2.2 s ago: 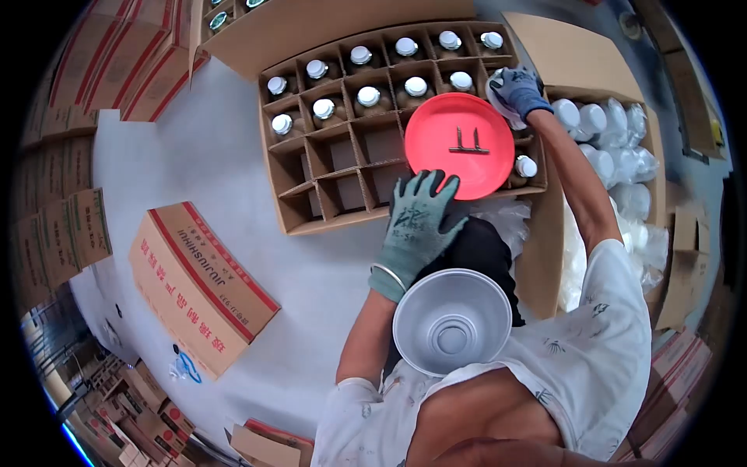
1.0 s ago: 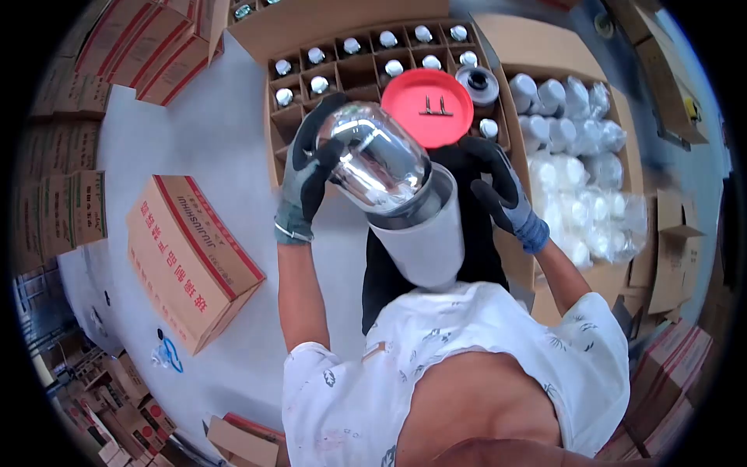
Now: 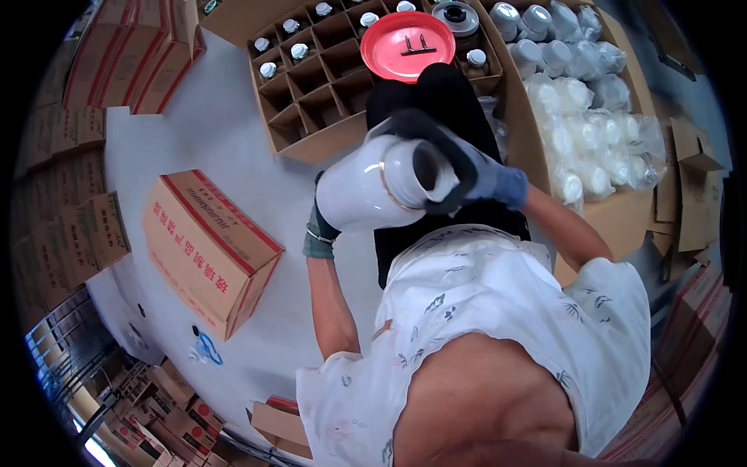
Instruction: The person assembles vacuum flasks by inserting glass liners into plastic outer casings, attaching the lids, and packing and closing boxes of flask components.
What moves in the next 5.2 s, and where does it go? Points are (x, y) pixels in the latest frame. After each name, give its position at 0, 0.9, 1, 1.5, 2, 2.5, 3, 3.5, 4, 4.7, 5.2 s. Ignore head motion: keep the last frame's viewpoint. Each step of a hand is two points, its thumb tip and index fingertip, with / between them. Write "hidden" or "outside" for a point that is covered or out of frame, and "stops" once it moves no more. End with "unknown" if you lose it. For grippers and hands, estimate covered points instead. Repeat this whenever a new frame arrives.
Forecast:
white flask casing with handle: (368, 187) (349, 156) (345, 156) (346, 177) (352, 178) (346, 156) (433, 170) (430, 162) (430, 162) (433, 177) (442, 197)
silver glass liner: hidden (374, 101) (376, 99) (390, 171) (403, 156) (411, 147) (423, 133) (426, 122) (426, 122) hidden hidden
white cup lid: (438, 175) (446, 197) (446, 197) (446, 197) (444, 175) (421, 123) (428, 145) (436, 171) (443, 201) hidden hidden
round flask base with black center: (455, 19) (455, 19) (455, 19) (455, 19) (455, 19) (455, 19) (452, 19) outside (407, 96) (423, 122) (476, 183)
left hand: (351, 196)/(343, 172) (357, 192)/(345, 170) (358, 192)/(346, 170) (345, 182)/(331, 160) (339, 191)/(331, 174) (315, 174)/(313, 156) (442, 104)/(420, 112) (359, 9)/outside (388, 100)/(395, 79) (413, 146)/(409, 98) (421, 160)/(420, 147)
right hand: (437, 204)/(421, 130) (360, 132)/(356, 73) (361, 129)/(360, 71) (394, 211)/(371, 124) (460, 202)/(426, 143) (459, 121)/(449, 93) (453, 19)/(440, 5) (397, 5)/outside (443, 39)/(437, 29) (417, 98)/(400, 90) (513, 189)/(511, 159)

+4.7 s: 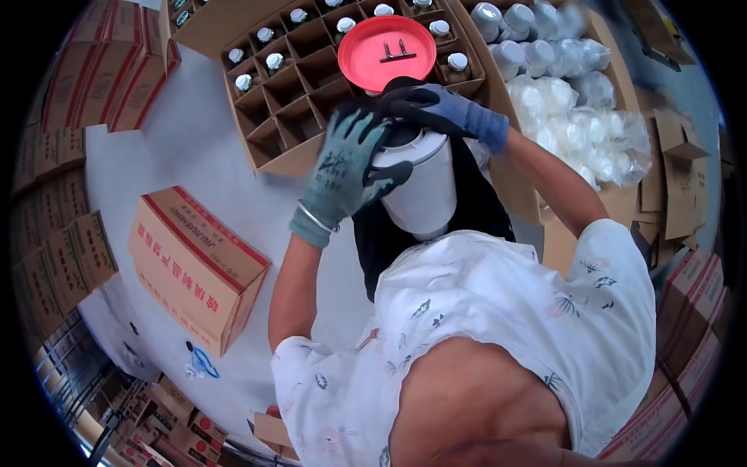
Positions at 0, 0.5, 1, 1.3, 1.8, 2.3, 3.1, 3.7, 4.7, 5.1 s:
white flask casing with handle: (418, 193) (429, 209) (453, 184) (444, 174) (449, 136) (411, 149) (328, 166) (343, 161) (446, 192) (444, 170)
white cup lid: hidden hidden hidden (394, 228) (356, 169) hidden hidden hidden (420, 111) (419, 91)
round flask base with black center: (406, 140) (485, 198) (527, 169) (536, 174) (549, 134) (499, 113) (334, 114) (374, 114) hidden hidden
two-pronged metal key: (397, 55) (397, 55) (397, 55) (397, 55) (397, 55) (397, 55) (379, 37) (372, 88) (388, 54) (388, 54)
left hand: (398, 172)/(392, 122) (405, 177)/(403, 164) (410, 191)/(421, 169) (396, 161)/(404, 141) (418, 136)/(426, 114) (341, 141)/(344, 120) (265, 160)/(278, 152) (282, 164)/(281, 153) (415, 169)/(390, 131) (413, 181)/(392, 132)
right hand: (400, 117)/(382, 109) (501, 209)/(499, 179) (494, 146)/(473, 130) (511, 152)/(482, 109) (516, 106)/(482, 75) (483, 130)/(447, 72) (377, 35)/(369, 31) (390, 103)/(360, 79) (570, 74)/(566, 73) (584, 93)/(592, 97)

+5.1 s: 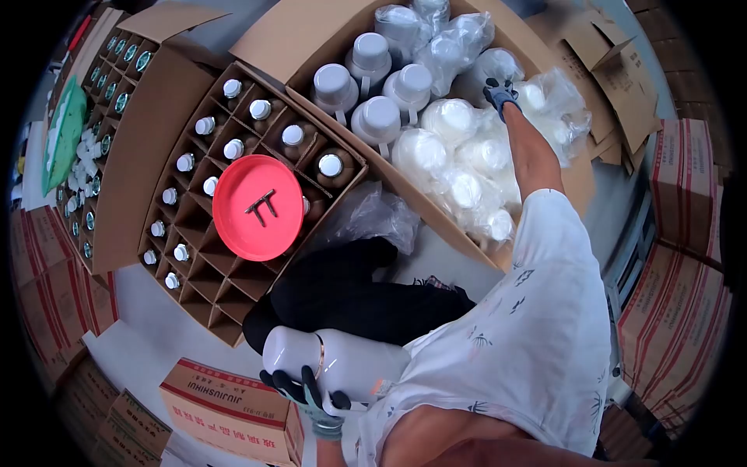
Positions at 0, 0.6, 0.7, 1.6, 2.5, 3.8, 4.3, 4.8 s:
white flask casing with handle: (360, 365) (360, 369) (360, 369) (366, 376) (404, 362) (478, 92) stops
white cup lid: (292, 353) (302, 350) (302, 350) (313, 366) (375, 374) hidden hidden hidden
clear plastic bag: (493, 70) (376, 102) (323, 132) (331, 318) (390, 345) (481, 90) stops
white flask casing with handle: (483, 79) (483, 79) (483, 79) (483, 79) (483, 79) (491, 76) (536, 57) (364, 378)
white cup lid: (498, 65) (498, 65) (498, 65) (498, 65) (498, 65) (500, 66) (536, 11) (315, 380)
left hand: (339, 394)/(299, 370) (266, 261)/(226, 224) (302, 250)/(235, 199) (314, 403)/(325, 387) (455, 405)/(471, 384) (348, 263)/(342, 240) (346, 272)/(337, 250) (279, 380)/(261, 347)
right hand: (483, 86)/(493, 82) outside outside (361, 280)/(342, 258) (417, 354)/(409, 323) (484, 88)/(477, 87) (543, 66)/(545, 66) (322, 306)/(303, 288)

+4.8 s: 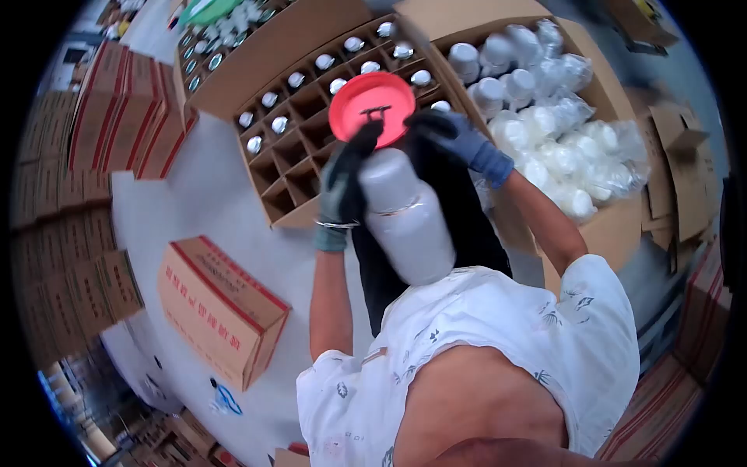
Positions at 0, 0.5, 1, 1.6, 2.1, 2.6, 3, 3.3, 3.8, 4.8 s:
white flask casing with handle: (413, 233) (407, 240) (407, 240) (396, 230) (367, 218) (374, 184) (324, 183) (360, 211) (382, 224) (375, 267)
white cup lid: (389, 180) (377, 188) (329, 120) (362, 90) stops
round flask base with black center: hidden hidden hidden hidden (415, 205) (442, 158) (398, 92) (369, 126) stops
silver glass liner: (440, 109) (440, 109) (440, 109) (440, 109) (440, 109) hidden hidden hidden (434, 100) (389, 170)
left hand: (367, 153)/(371, 125) (327, 190)/(328, 170) (347, 135)/(322, 104) (344, 202)/(334, 168) (343, 234)/(330, 202) (297, 219)/(292, 196) (339, 238)/(316, 219) (397, 267)/(372, 243) (281, 197)/(290, 185) (347, 267)/(338, 246)
right hand: (423, 135)/(415, 121) (397, 164)/(392, 133) (384, 120)/(376, 104) (441, 197)/(436, 165) (432, 249)/(391, 213) (443, 196)/(417, 116) (393, 119)/(391, 70) (416, 109)/(417, 89) (442, 95)/(437, 75) (429, 283)/(417, 230)

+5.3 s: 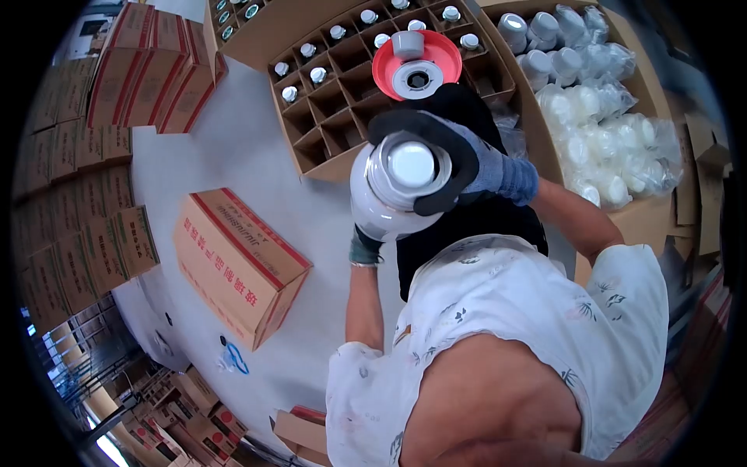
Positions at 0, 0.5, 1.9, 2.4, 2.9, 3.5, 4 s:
white flask casing with handle: (389, 193) (396, 164) (447, 180) stops
round flask base with black center: (417, 79) (417, 79) (410, 78) (386, 52) (399, 49) (410, 60) (450, 151)
silver glass liner: (411, 165) (470, 128) (446, 168) (446, 168) (446, 168) (446, 168) hidden
left hand: (399, 215)/(384, 188) (371, 202)/(371, 188) (383, 74)/(382, 70) (350, 59)/(371, 46) (413, 75)/(396, 42) (436, 101)/(400, 50) (439, 192)/(454, 148)
right hand: (420, 208)/(387, 128) (453, 182)/(449, 102) (428, 96)/(417, 72) (419, 38)/(409, 48) (413, 51)/(397, 34) (416, 83)/(399, 31) (477, 100)/(458, 92)

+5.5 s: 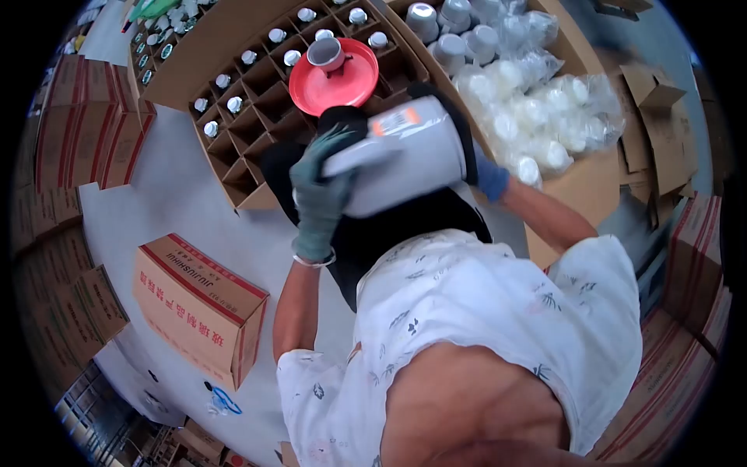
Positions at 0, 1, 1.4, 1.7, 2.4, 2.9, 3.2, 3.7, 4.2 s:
two-pronged metal key: (337, 67) (337, 67) (337, 67) (340, 68) (345, 70) (348, 72) (334, 94) (320, 106) (293, 134)
white flask casing with handle: (399, 158) (377, 126) (360, 143) (302, 143) (265, 183) (266, 183) (271, 183) (263, 193) (275, 187)
round flask base with black center: (455, 135) (434, 108) (404, 112) (370, 137) (284, 165) (287, 154) (290, 147) (282, 160) (296, 155)
left hand: (350, 156)/(353, 135) (319, 136)/(319, 114) (320, 146)/(322, 133) (253, 151)/(252, 133) (229, 210)/(237, 198) (232, 201)/(239, 191) (236, 197)/(243, 191) (234, 210)/(237, 202) (246, 191)/(247, 180)
right hand: (420, 143)/(414, 103) (406, 105)/(391, 82) (412, 134)/(367, 67) (357, 164)/(316, 101) (331, 77)/(329, 58) (344, 71)/(348, 62) (342, 77)/(350, 65) (330, 95)/(331, 79) (305, 136)/(274, 117)

